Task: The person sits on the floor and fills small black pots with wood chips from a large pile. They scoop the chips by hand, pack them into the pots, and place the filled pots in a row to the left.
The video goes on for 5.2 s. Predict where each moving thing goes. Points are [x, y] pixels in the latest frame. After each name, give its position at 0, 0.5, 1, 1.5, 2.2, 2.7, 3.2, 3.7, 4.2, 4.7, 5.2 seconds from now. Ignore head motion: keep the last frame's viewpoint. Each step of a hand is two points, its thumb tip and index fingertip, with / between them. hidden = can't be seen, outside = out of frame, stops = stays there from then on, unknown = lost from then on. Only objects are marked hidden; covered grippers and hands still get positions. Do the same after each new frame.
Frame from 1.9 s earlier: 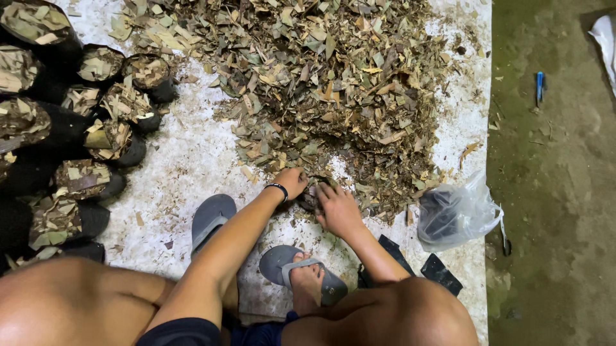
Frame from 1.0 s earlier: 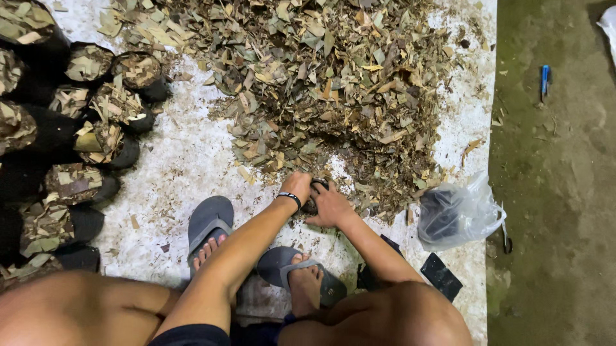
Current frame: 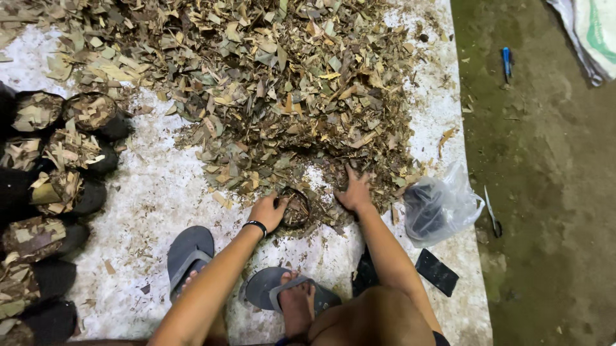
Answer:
right hand: [334, 194]/[349, 164] [326, 197]/[323, 172] [316, 222]/[308, 178] [331, 208]/[318, 196] [293, 205]/[282, 189] [290, 211]/[281, 185] [303, 212]/[292, 205] [319, 203]/[295, 188] [333, 209]/[322, 187] [300, 220]/[312, 207] [304, 214]/[297, 195]

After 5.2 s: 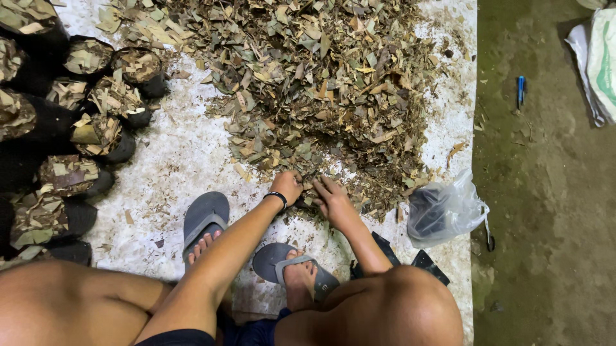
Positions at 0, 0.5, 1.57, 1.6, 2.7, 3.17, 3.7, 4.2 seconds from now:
small black plastic pot: [309, 193] [307, 191] [303, 191] [303, 191] [305, 191] [307, 192] [305, 208] [305, 216]
left hand: [300, 186]/[299, 181] [298, 188]/[297, 182] [296, 188]/[296, 183] [296, 188]/[297, 183] [302, 182]/[294, 172] [308, 186]/[301, 175] [300, 205]/[295, 191] [305, 199]/[306, 193]
right hand: [319, 200]/[315, 180] [314, 199]/[305, 188] [308, 199]/[308, 188] [308, 197]/[309, 187] [316, 183]/[320, 175] [318, 189]/[316, 182] [313, 197]/[312, 192] [307, 200]/[308, 194]

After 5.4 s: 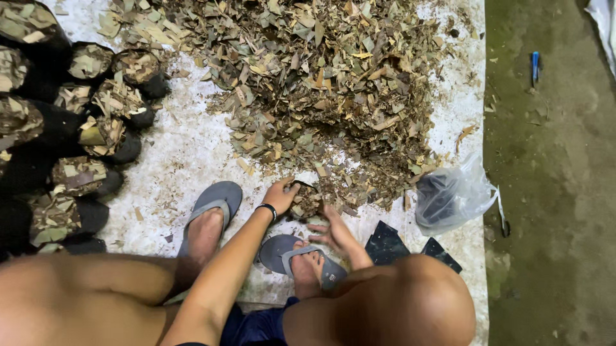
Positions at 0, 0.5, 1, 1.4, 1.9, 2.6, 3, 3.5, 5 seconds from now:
small black plastic pot: [304, 201] [313, 203] [310, 206] [309, 205] [312, 205] [310, 206] [314, 203] stops
left hand: [298, 186]/[292, 178] [303, 199]/[294, 193] [306, 200]/[296, 194] [309, 194]/[308, 186] [314, 189]/[315, 186] [301, 194]/[298, 181] [308, 197]/[306, 189] [307, 194]/[310, 191] [311, 187]/[312, 185]
right hand: [325, 207]/[323, 204] [338, 184]/[329, 190] [314, 193]/[318, 189] [310, 195]/[318, 190] [314, 194]/[317, 189] [330, 196]/[329, 192] [320, 191]/[324, 187] [311, 193]/[318, 190] [313, 192]/[317, 187]

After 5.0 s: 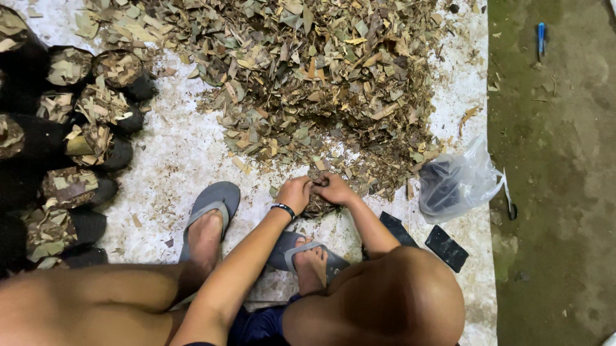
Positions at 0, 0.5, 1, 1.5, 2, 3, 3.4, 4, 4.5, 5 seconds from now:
left hand: [310, 183]/[311, 181] [309, 190]/[302, 182] [312, 194]/[300, 196] [320, 188]/[323, 185] [320, 186]/[321, 184] [308, 189]/[310, 184] [308, 188]/[311, 183] [308, 190]/[306, 186] [304, 191]/[305, 181] [308, 189]/[309, 182]
right hand: [312, 188]/[316, 183] [340, 203]/[330, 202] [323, 188]/[327, 187] [323, 194]/[323, 189] [319, 190]/[322, 185] [338, 171]/[343, 153] [332, 187]/[313, 156] [339, 184]/[337, 176] [323, 206]/[310, 181] [311, 227]/[314, 197]

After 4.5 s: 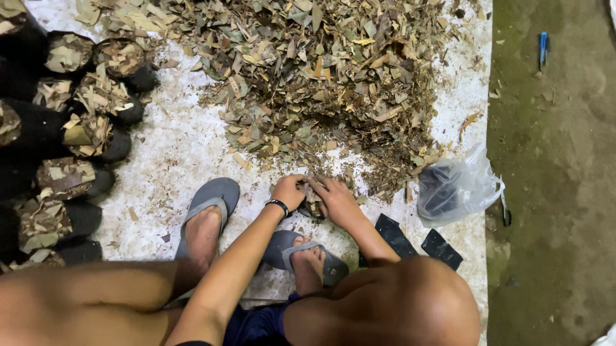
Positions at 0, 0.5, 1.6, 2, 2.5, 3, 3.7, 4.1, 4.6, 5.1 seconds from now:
left hand: [303, 187]/[304, 178] [308, 186]/[308, 178] [311, 184]/[313, 179] [314, 187]/[317, 183] [312, 190]/[315, 178] [320, 196]/[323, 187] [325, 204]/[325, 198] [310, 177]/[306, 168] [299, 194]/[295, 193] [300, 194]/[299, 194]
right hand: [323, 204]/[311, 178] [309, 224]/[314, 194] [315, 218]/[319, 194] [309, 214]/[321, 188] [322, 206]/[324, 193] [331, 203]/[335, 201] [335, 203]/[331, 201] [336, 205]/[337, 199] [316, 214]/[305, 189] [310, 226]/[301, 200]

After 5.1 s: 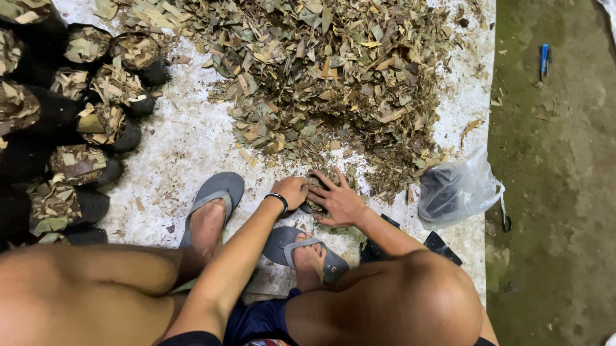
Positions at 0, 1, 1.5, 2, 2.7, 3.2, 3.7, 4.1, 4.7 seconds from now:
left hand: [306, 189]/[305, 189] [309, 189]/[304, 188] [314, 185]/[313, 183] [307, 180]/[304, 178] [320, 185]/[308, 185] [318, 179]/[302, 172] [319, 183]/[307, 177] [299, 190]/[305, 179] [313, 210]/[313, 172]
right hand: [315, 220]/[307, 194] [324, 223]/[316, 187] [317, 222]/[316, 194] [337, 188]/[339, 173] [339, 191]/[336, 181] [344, 194]/[338, 187] [340, 188]/[333, 185] [333, 220]/[336, 189] [315, 156]/[328, 113]

